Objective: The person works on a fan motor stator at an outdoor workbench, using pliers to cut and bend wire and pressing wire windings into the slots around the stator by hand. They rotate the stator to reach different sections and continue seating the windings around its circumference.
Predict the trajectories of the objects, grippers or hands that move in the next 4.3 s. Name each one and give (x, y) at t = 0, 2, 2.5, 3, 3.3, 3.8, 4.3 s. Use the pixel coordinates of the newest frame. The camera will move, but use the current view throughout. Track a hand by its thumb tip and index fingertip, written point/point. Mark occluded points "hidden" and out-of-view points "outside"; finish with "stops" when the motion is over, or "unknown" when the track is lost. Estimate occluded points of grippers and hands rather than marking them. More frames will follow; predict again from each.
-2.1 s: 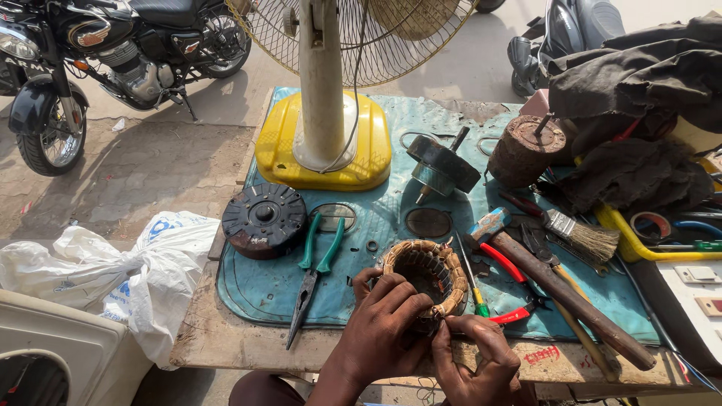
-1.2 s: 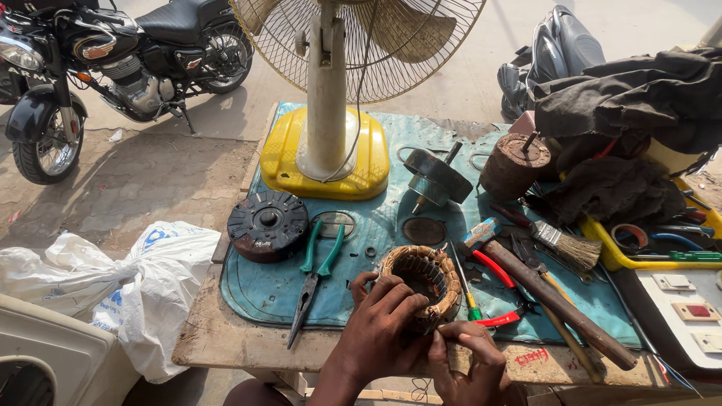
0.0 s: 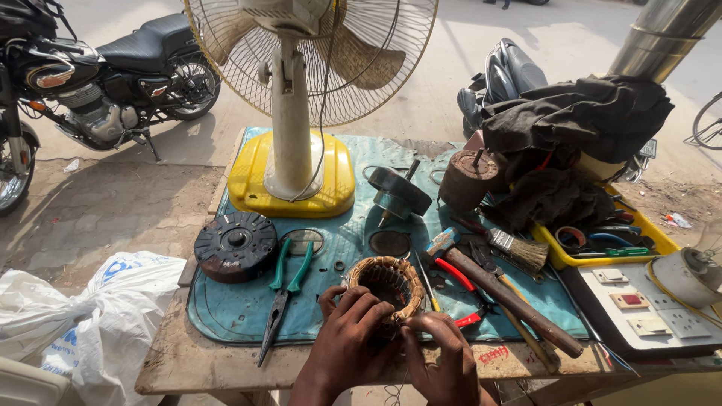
copper-wound motor stator: (385, 291) hidden (384, 295) (404, 280) (408, 281) (413, 286) (408, 288)

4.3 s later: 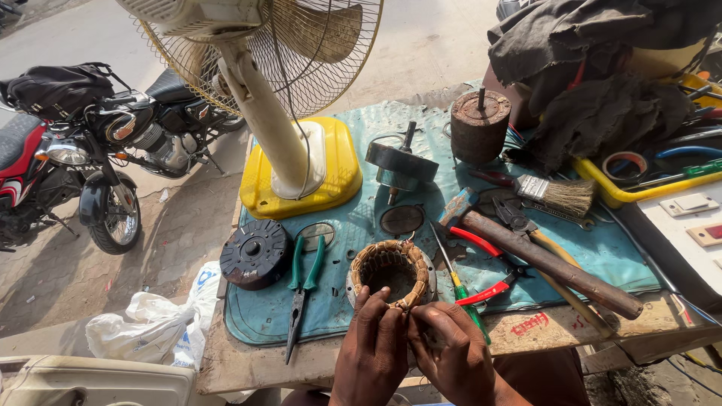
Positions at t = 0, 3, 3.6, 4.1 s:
red-handled wire cutters: (498, 268) hidden (548, 353) (504, 318)
thin curly strand of binding wire: hidden hidden (425, 330) (436, 317)
left hand: (405, 323)/(399, 308) (493, 370)/(495, 364) (429, 334)/(406, 327) (432, 333)/(425, 350)
right hand: (408, 324)/(432, 311) (507, 360)/(491, 340) (531, 386)/(505, 333) (501, 356)/(475, 293)

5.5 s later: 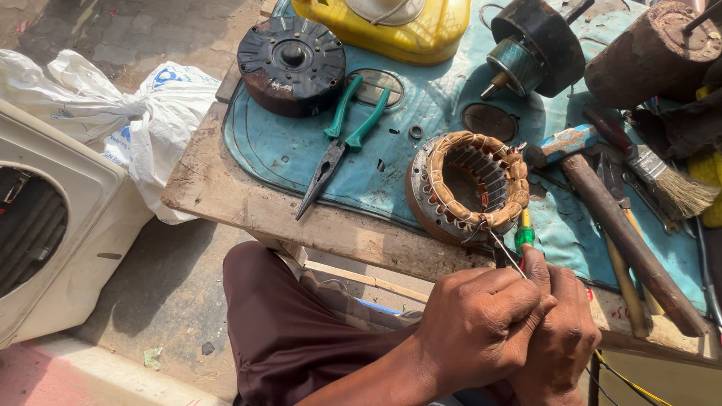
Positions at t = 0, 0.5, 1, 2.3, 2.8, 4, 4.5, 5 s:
red-handled wire cutters: (510, 264) (517, 262) (520, 277) (548, 226) (544, 233) stops
thin curly strand of binding wire: (510, 257) (513, 260) (509, 265) (322, 108) stops
left hand: (549, 310)/(525, 315) (540, 314)/(510, 318) (531, 308)/(505, 318) (533, 234)/(520, 208) (505, 197)/(498, 190) (449, 213)/(443, 211) (437, 245)/(436, 244) (429, 247)/(426, 247)
right hand: (517, 282)/(530, 244) (515, 277)/(525, 252) (511, 293)/(532, 259) (555, 241)/(606, 204) (582, 244)/(610, 213) (481, 248)/(494, 244) (452, 255)/(486, 265) (464, 257)/(510, 266)

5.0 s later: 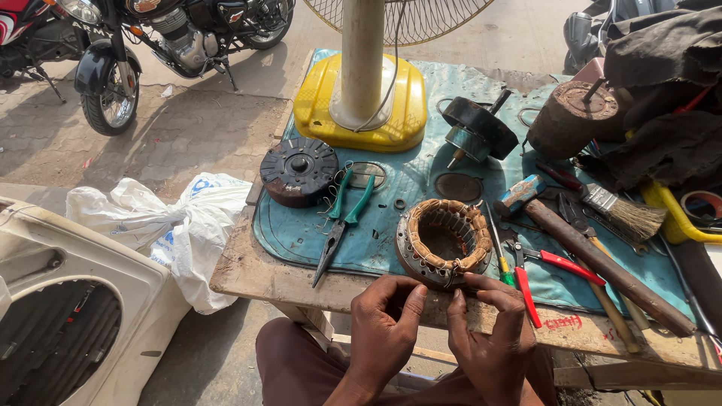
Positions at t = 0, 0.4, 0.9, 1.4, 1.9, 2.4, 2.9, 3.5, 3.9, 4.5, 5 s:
red-handled wire cutters: (536, 268) (536, 268) (536, 268) (536, 268) (536, 268) (562, 262) (559, 269) (683, 294) (574, 328) (457, 315) (449, 312)
left hand: (424, 288)/(423, 289) (424, 290)/(423, 293) (427, 292)/(426, 292) (429, 289)/(430, 293) (420, 292)/(419, 302) (421, 289)/(419, 297) (413, 292)/(412, 301) (415, 294)/(414, 295) (428, 289)/(427, 299) (418, 288)/(417, 300) (416, 289)/(417, 301)
right hand: (453, 292)/(484, 292) (456, 277)/(477, 288) (441, 294)/(465, 291) (427, 321)/(442, 307) (532, 323)/(549, 244) (550, 301)/(582, 251) (555, 280)/(546, 267) outside/(695, 308) (592, 319)/(548, 324) (458, 348)/(436, 317) (445, 343)/(428, 315)

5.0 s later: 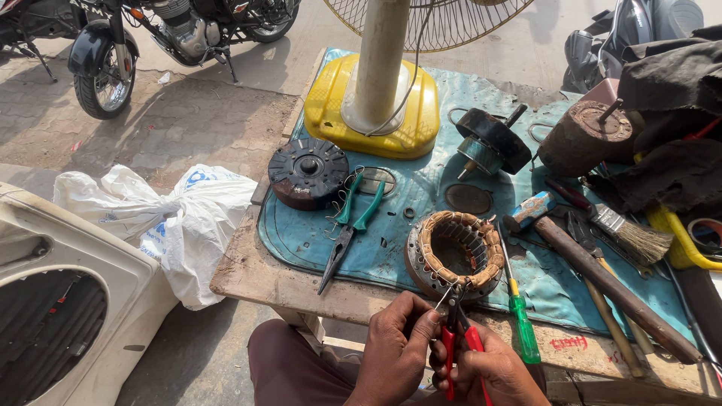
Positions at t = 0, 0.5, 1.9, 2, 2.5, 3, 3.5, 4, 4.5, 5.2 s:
copper-wound motor stator: (456, 255) (456, 255) (472, 253) (471, 254) (464, 257) (473, 264) (459, 264) (463, 269) (463, 271) (468, 274)
red-handled wire cutters: (459, 333) (462, 326) (555, 285) (560, 286) (583, 291) stops
left hand: (433, 312)/(434, 324) (434, 312)/(434, 324) (486, 307)/(474, 272) (499, 303)/(484, 264) (491, 310)/(487, 290) (507, 279)/(495, 271) (510, 268)/(486, 275) (513, 257)/(493, 261) (504, 272)/(491, 271) (499, 265)/(488, 241)
right hand: (459, 368)/(439, 336) (448, 327)/(444, 340) (545, 282)/(579, 259) (560, 283)/(586, 269) (584, 330)/(597, 322) (561, 341)/(567, 328) (565, 355)/(568, 342) (552, 334)/(558, 317) (520, 308)/(534, 258) (521, 312)/(521, 265)

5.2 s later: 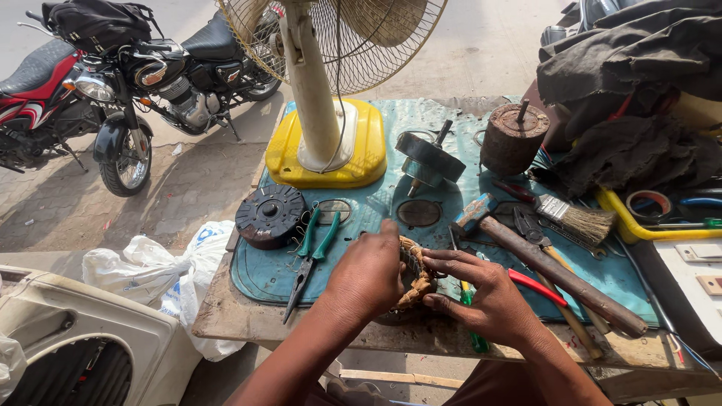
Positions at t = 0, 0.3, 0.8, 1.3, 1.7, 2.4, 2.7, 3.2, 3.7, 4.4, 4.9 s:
copper-wound motor stator: (395, 279) (393, 278) (394, 278) (394, 276) (394, 277) (391, 275) (392, 272) (390, 261) (389, 260) (376, 269) (381, 269)
left hand: (403, 265)/(392, 245) (419, 281)/(409, 256) (415, 280)/(399, 252) (413, 281)/(399, 251) (413, 282)/(400, 249) (397, 256)/(383, 243) (400, 256)/(397, 249) (418, 276)/(409, 261) (419, 286)/(411, 273) (402, 304)/(405, 280) (402, 307)/(406, 283)
right hand: (426, 304)/(421, 262) (426, 302)/(419, 261) (427, 301)/(422, 261) (426, 299)/(421, 261) (427, 299)/(422, 260) (426, 297)/(420, 259) (431, 284)/(424, 260) (437, 273)/(430, 256) (434, 274)/(419, 261) (426, 285)/(414, 272) (421, 307)/(412, 288)

